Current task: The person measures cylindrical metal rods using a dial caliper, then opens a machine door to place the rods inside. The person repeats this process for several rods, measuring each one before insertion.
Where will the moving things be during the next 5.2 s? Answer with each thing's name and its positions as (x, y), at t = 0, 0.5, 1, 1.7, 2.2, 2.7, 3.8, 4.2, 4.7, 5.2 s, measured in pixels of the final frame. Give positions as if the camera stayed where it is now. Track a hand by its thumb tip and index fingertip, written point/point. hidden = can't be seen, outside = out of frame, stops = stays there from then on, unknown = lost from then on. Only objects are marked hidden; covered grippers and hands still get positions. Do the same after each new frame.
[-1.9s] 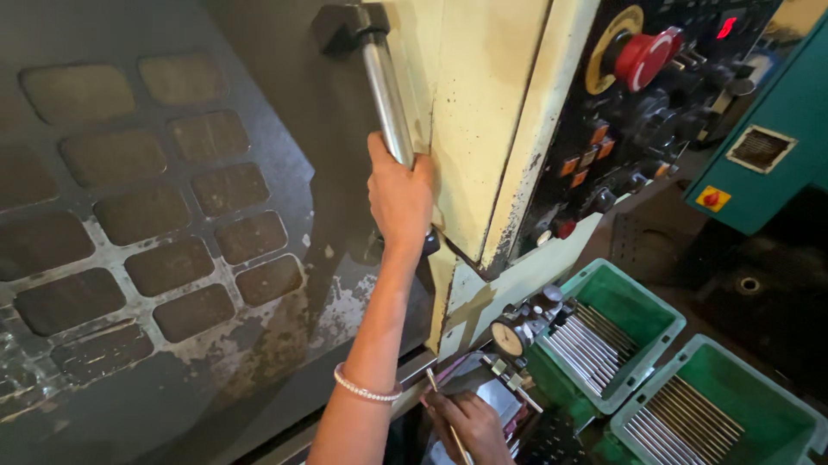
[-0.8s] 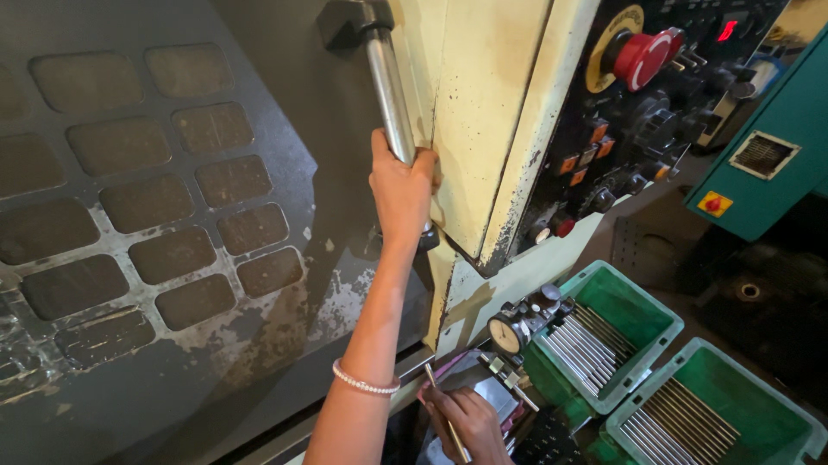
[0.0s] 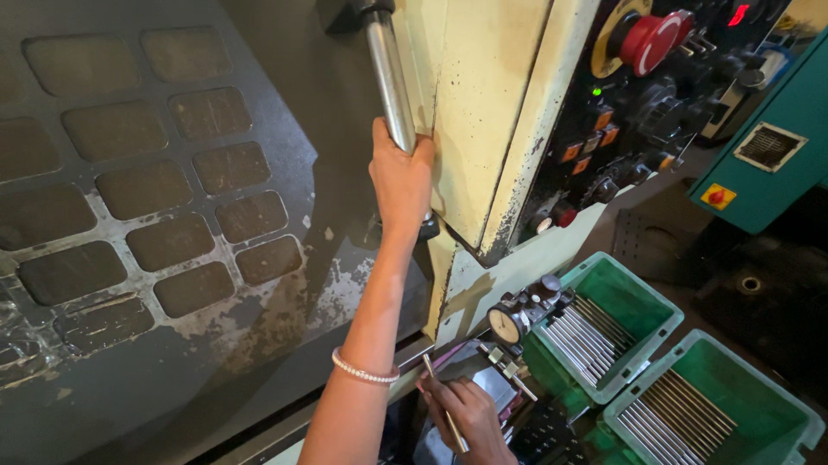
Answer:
cylindrical metal rod: (445, 404) (438, 424) (420, 430) (443, 417) (500, 408) (515, 412) (440, 415) (389, 458) (301, 463) (244, 435)
left hand: (423, 137)/(408, 135) (410, 123)/(390, 116) (391, 118)/(373, 115) (418, 131)/(396, 122) (487, 134)/(461, 126) (503, 162)/(482, 155) (417, 192)/(384, 171) (320, 249)/(258, 218) (161, 303)/(103, 282) (116, 277)/(74, 259)
right hand: (430, 398)/(426, 378) (421, 415)/(418, 396) (402, 421)/(397, 399) (426, 413)/(421, 390) (482, 404)/(476, 381) (498, 406)/(493, 384) (426, 408)/(422, 395) (381, 443)/(381, 435) (278, 460)/outside (222, 430)/(236, 443)

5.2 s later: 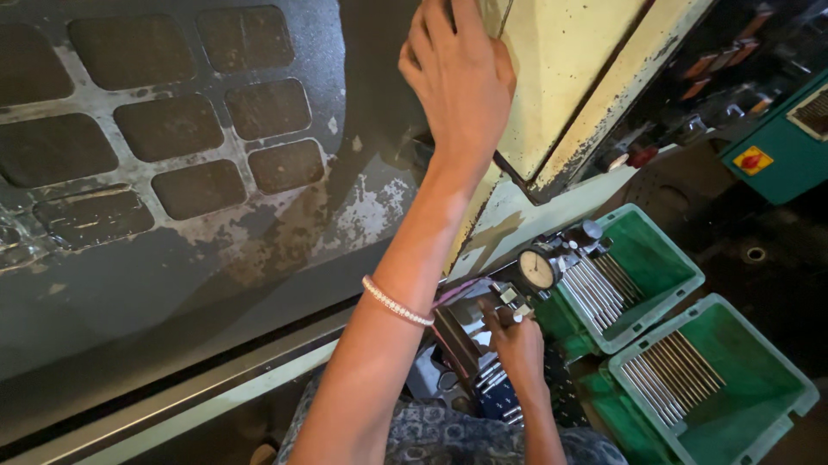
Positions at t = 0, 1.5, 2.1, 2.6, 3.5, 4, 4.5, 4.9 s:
cylindrical metal rod: (508, 315) (493, 308) (461, 317) (465, 327) (472, 346) (457, 440) outside outside
left hand: (490, 43)/outside (482, 56)/(456, 6) (428, 65)/(402, 33) (429, 73)/(407, 44) (447, 48)/outside (367, 68)/outside unknown
right hand: (484, 306)/(489, 324) (467, 302)/(483, 317) (436, 311)/(449, 323) (438, 322)/(455, 340) (446, 336)/(451, 332) (426, 418)/(439, 430) outside/(325, 462) (319, 453)/(338, 432)

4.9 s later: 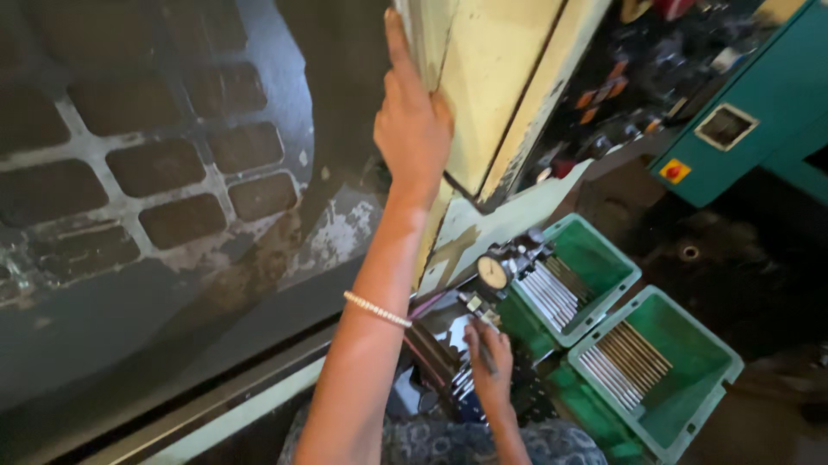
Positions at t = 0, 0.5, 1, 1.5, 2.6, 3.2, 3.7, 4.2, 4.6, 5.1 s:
cylindrical metal rod: (484, 350) (468, 348) (468, 342) (479, 340) (402, 337) (349, 342) (314, 355) (315, 347) (337, 322) (329, 329)
left hand: (432, 94)/(387, 22) (411, 101)/(377, 58) (419, 96)/(397, 69) (434, 99)/(396, 54) (336, 38)/outside outside outside outside outside outside
right hand: (469, 330)/(473, 323) (453, 325)/(452, 319) (449, 321)/(451, 317) (460, 321)/(458, 327) (392, 324)/(397, 308) (339, 323)/(347, 308) (306, 340)/(308, 315) (306, 331)/(310, 304) (327, 306)/(332, 283) (320, 316)/(323, 290)

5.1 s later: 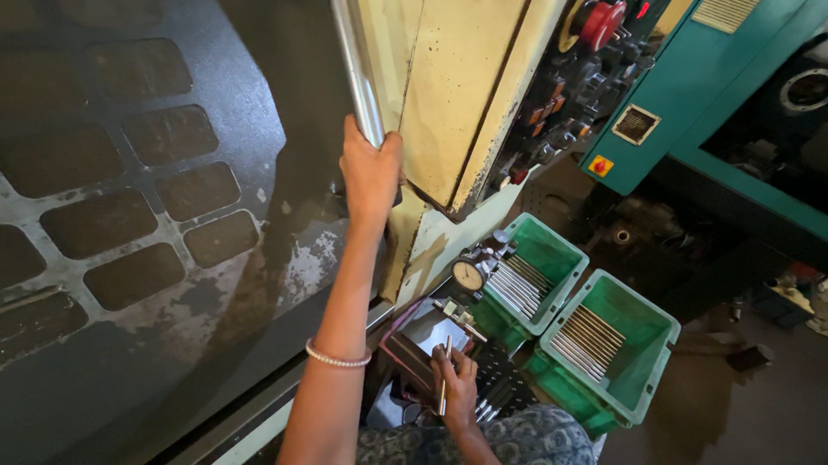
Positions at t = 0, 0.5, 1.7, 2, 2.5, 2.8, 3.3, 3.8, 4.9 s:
grey sliding machine door with steel handle: (169, 136) (169, 136) (169, 136) (169, 136) (169, 136) (169, 136) (169, 136) (149, 148) hidden
cylindrical metal rod: (445, 376) (442, 385) (436, 380) (454, 371) (461, 357) (465, 355) (471, 359) (470, 391) (267, 349)
left hand: (390, 133)/(376, 131) (383, 135)/(369, 133) (363, 136)/(350, 133) (370, 132)/(355, 130) (380, 125)/(368, 125) (387, 125)/(374, 125) (391, 128)/(378, 129) (377, 146)/(362, 144) outside
right hand: (432, 365)/(435, 345) (428, 372)/(432, 353) (422, 360)/(424, 351) (436, 353)/(435, 352) (445, 336)/(443, 339) (448, 334)/(447, 335) (453, 336)/(453, 339) (455, 366)/(454, 362) (251, 301)/(243, 327)

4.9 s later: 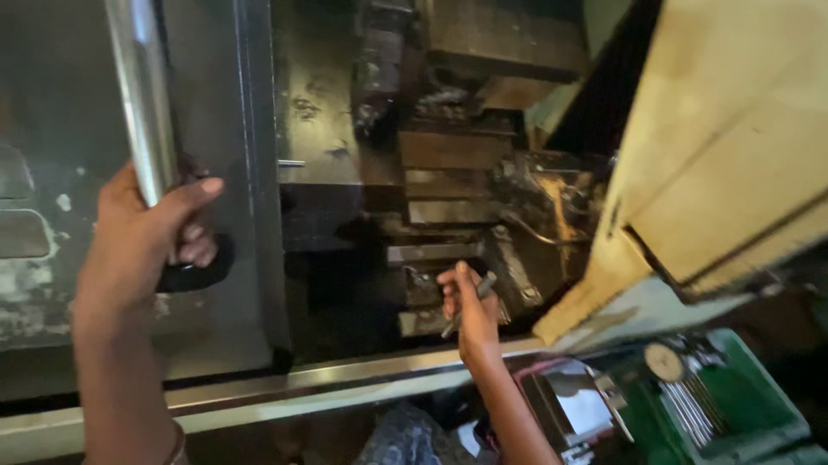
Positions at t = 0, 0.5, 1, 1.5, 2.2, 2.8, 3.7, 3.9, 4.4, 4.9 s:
grey sliding machine door with steel handle: (52, 155) outside outside (4, 113) (23, 116) (46, 116) (16, 92) (26, 90) (111, 100) (326, 107)
cylindrical metal rod: (468, 305) (319, 199) (349, 139) (314, 164) (302, 141) (317, 141) (308, 139) (315, 145) (315, 145) hidden
cylindrical metal rod: (290, 163) (290, 163) (337, 146) (317, 140) (338, 138) (343, 136) (330, 173) (358, 209) (513, 260) (737, 304)
left hand: (215, 186)/(193, 178) (120, 144)/(120, 134) (190, 116)/(186, 112) (188, 124)/(186, 118) (191, 127)/(182, 123) (203, 138)/(190, 131) (191, 132)/(187, 127) (195, 138)/(189, 133) (273, 144)/(257, 143) (484, 145)/(461, 143)
right hand: (462, 267)/(445, 282) (303, 146)/(294, 157) (363, 110)/(342, 116) (329, 110)/(311, 120) (316, 130)/(318, 130) (322, 130)/(326, 129) (311, 128)/(315, 135) (338, 171)/(340, 174) (505, 251)/(511, 251) (745, 274)/(758, 269)

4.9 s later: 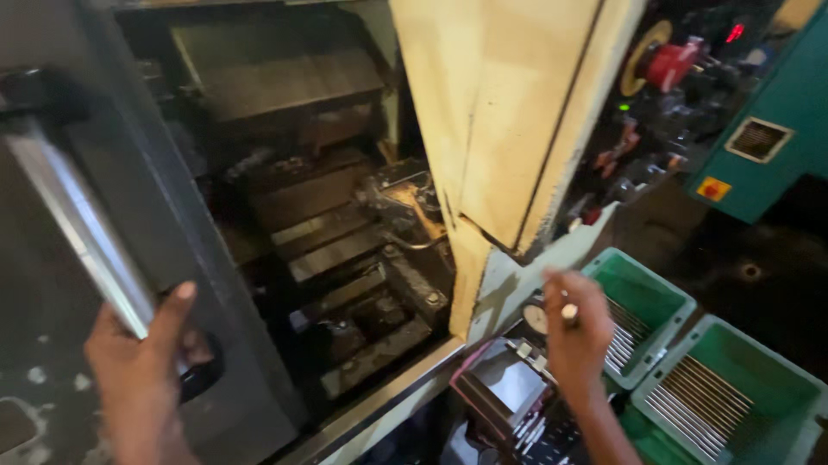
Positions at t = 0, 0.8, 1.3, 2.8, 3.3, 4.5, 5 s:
grey sliding machine door with steel handle: (39, 284) (214, 220) (278, 182) (276, 213) stops
cylindrical metal rod: (568, 310) (583, 240) (510, 345) (508, 350) (507, 351) (524, 344) (501, 359)
left hand: (188, 290)/(166, 295) (422, 198)/(406, 195) (462, 170)/(440, 160) (448, 180)/(436, 181) (447, 181)/(433, 179) (469, 379)/(469, 368) (472, 363)/(485, 363)
right hand: (550, 290)/(557, 282) (579, 241)/(585, 215) (500, 353)/(499, 346) (504, 366)/(509, 357) (503, 360)/(508, 350) (531, 354)/(534, 344) (496, 364)/(503, 356)

